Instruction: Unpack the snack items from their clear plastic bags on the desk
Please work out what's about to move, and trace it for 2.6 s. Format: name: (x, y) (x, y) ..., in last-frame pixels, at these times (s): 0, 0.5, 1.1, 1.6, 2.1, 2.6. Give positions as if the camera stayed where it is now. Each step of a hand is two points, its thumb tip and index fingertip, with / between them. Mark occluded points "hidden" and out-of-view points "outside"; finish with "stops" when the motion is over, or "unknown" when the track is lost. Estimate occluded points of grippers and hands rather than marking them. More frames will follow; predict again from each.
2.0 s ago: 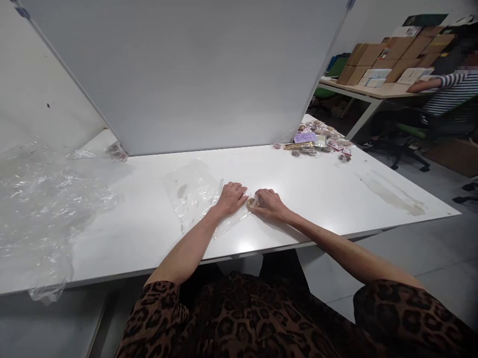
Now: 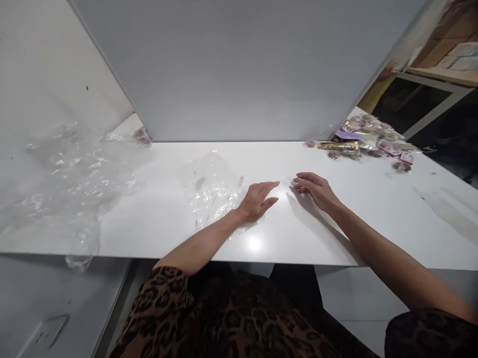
flat clear plastic bag: (214, 191) (222, 203) (216, 200) (148, 186) (63, 169) (108, 185)
left hand: (276, 200)/(281, 183) (217, 179)/(208, 165) (190, 214)/(192, 204) unknown
right hand: (293, 179)/(297, 177) (234, 211)/(235, 193) (233, 225)/(229, 213) (244, 227)/(241, 218) (256, 232)/(254, 225) (250, 227)/(248, 220)

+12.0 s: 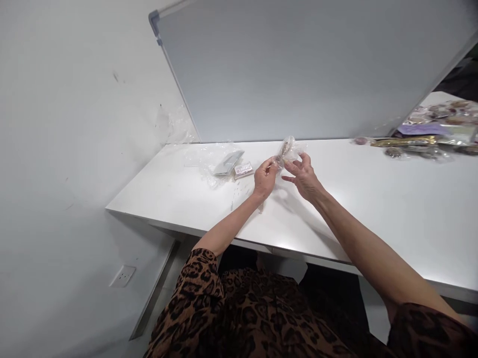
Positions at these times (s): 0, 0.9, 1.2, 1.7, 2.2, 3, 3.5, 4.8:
crumpled clear snack bag: (288, 153) (293, 179) (295, 179) (283, 174) (304, 174) (266, 170) (283, 186) (285, 186)
left hand: (277, 161)/(279, 158) (295, 169)/(295, 166) (288, 174)/(291, 174) (278, 169)/(287, 168) (294, 178)/(300, 175) (242, 155)/(247, 150) (269, 159)/(275, 160) (270, 163)/(270, 168)
right hand: (283, 161)/(292, 152) (295, 160)/(305, 170) (308, 156)/(311, 161) (293, 166)/(296, 167) (331, 151)/(331, 156) (281, 183)/(288, 180) (294, 169)/(297, 160) (297, 162)/(294, 167)

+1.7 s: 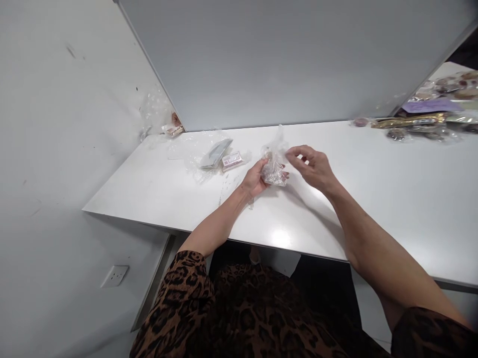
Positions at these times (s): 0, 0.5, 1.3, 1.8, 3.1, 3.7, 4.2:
crumpled clear snack bag: (275, 164) (297, 163) (255, 161) (275, 178) (276, 179) (269, 168) (270, 182)
left hand: (269, 159)/(279, 157) (286, 169)/(293, 165) (228, 145)/(234, 138) (258, 148)/(265, 148) (259, 152)/(259, 158) (245, 146)/(252, 139) (277, 166)/(270, 165)
right hand: (284, 155)/(288, 157) (327, 137)/(328, 142) (271, 175)/(280, 172) (286, 160)/(289, 149) (289, 151)/(286, 156) (284, 167)/(288, 157) (295, 155)/(289, 155)

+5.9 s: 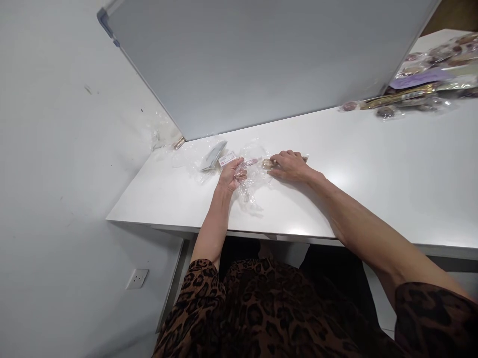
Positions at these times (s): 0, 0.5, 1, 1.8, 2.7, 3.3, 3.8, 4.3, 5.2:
crumpled clear snack bag: (252, 177) (249, 184) (245, 180) (247, 180) (149, 189) (140, 196) stops
dark brown snack packet: (301, 159) (296, 159) (297, 159) (338, 160) stops
golden wrapped snack: (269, 163) (269, 165) (268, 167) hidden hidden hidden hidden hidden (314, 165)
tan wafer snack packet: (179, 143) (179, 143) (179, 143) (179, 143) (179, 143) (179, 143) (180, 142) (182, 151) (183, 166)
left hand: (245, 158)/(238, 163) (249, 161)/(243, 167) (236, 157)/(236, 159) (234, 171)/(228, 173) (159, 188)/(140, 191) (179, 149)/(181, 146) (181, 146)/(176, 147) (179, 156)/(181, 159) (182, 177)/(181, 175)
right hand: (269, 171)/(270, 163) (265, 173)/(265, 164) (266, 170)/(263, 165) (282, 157)/(288, 160) (284, 167)/(289, 168) unknown

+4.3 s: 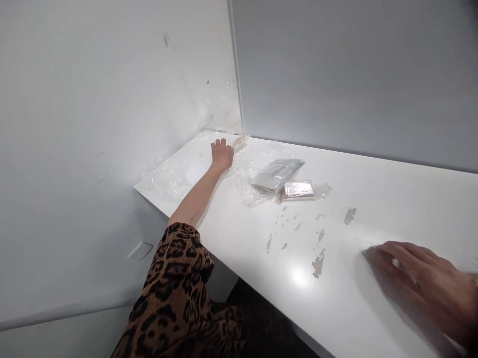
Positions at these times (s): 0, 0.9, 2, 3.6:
tan wafer snack packet: (238, 144) (245, 175) (239, 208) (239, 208)
clear bag with silver-gray pouch: (276, 175) (276, 175) hidden (459, 307)
left hand: (231, 149)/(229, 151) (231, 183)/(228, 176) unknown
right hand: (376, 258)/(372, 258) (358, 243)/(354, 249) (366, 241)/(362, 252) unknown

